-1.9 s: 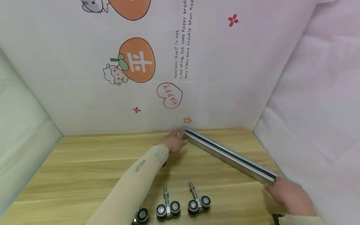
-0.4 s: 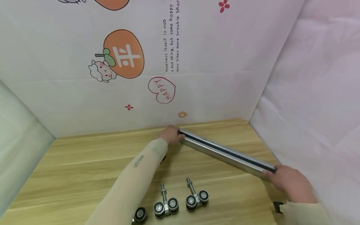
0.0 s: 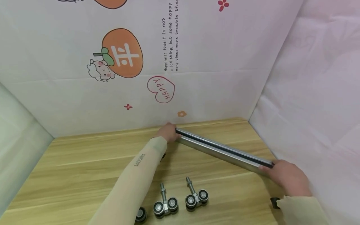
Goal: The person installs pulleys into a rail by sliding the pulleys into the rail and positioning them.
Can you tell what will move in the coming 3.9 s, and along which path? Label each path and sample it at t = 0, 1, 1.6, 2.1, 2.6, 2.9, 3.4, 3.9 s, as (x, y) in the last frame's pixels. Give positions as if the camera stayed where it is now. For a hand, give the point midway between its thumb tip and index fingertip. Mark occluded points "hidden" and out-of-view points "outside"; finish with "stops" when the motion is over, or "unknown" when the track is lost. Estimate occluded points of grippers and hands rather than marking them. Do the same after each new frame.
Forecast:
long steel channel rail: (222, 149) (206, 143) (191, 139) (181, 139) (173, 141) (168, 143) (163, 147) (157, 152)
left hand: (182, 134) (168, 132) (154, 134) (143, 135) (135, 138) (130, 142) (122, 148) (116, 155)
right hand: (269, 167) (251, 154) (236, 143) (224, 139) (217, 140) (213, 142) (208, 145) (205, 150)

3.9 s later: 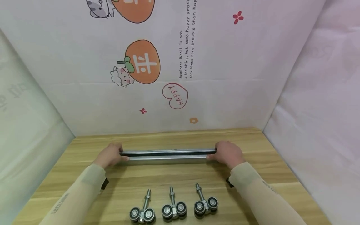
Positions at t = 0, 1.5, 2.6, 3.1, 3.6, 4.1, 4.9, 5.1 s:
long steel channel rail: (168, 156) (162, 165) (161, 165) (161, 165) (165, 165) stops
left hand: (129, 156) (119, 165) stops
right hand: (215, 157) (210, 164) (211, 162) (213, 164) (207, 184) (204, 184) (201, 185) (201, 186)

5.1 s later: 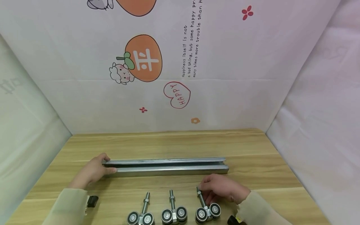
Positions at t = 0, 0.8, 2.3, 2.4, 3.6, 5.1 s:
four-wheel pulley with bolt: (206, 208) (206, 210) (206, 197) (206, 197) (206, 196) (211, 193)
right hand: (203, 190) (203, 191) (206, 178) (205, 178) (210, 188) (215, 186)

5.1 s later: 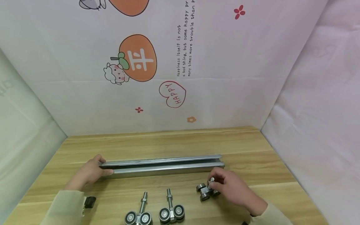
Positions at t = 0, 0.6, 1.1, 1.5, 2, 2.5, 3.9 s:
four-wheel pulley with bolt: (208, 190) (209, 189) (212, 188) (213, 187) (218, 183) (222, 181) (239, 168)
right hand: (211, 183) (213, 181) (215, 180) (217, 178) (223, 175) (227, 172) (245, 159)

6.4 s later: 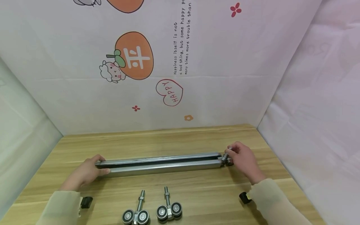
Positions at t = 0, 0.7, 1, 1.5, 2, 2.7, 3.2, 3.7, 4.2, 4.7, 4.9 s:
four-wheel pulley with bolt: (226, 159) (220, 159) (218, 158) (217, 158) (208, 158) (199, 159) (190, 159) (181, 160) (174, 161) (165, 161) (162, 162)
right hand: (231, 150) (223, 150) (221, 148) (220, 150) (212, 151) (202, 153) (192, 154) (183, 155) (175, 155) (167, 157) (164, 157)

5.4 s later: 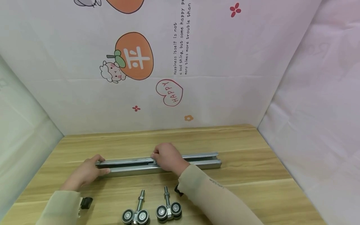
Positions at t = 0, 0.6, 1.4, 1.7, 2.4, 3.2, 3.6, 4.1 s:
four-wheel pulley with bolt: (154, 162) (142, 163) (125, 164) (119, 165) (108, 164) (102, 164) (99, 164) (97, 164)
right hand: (156, 158) (144, 158) (126, 159) (121, 160) (111, 161) (106, 161) (103, 161) (100, 162)

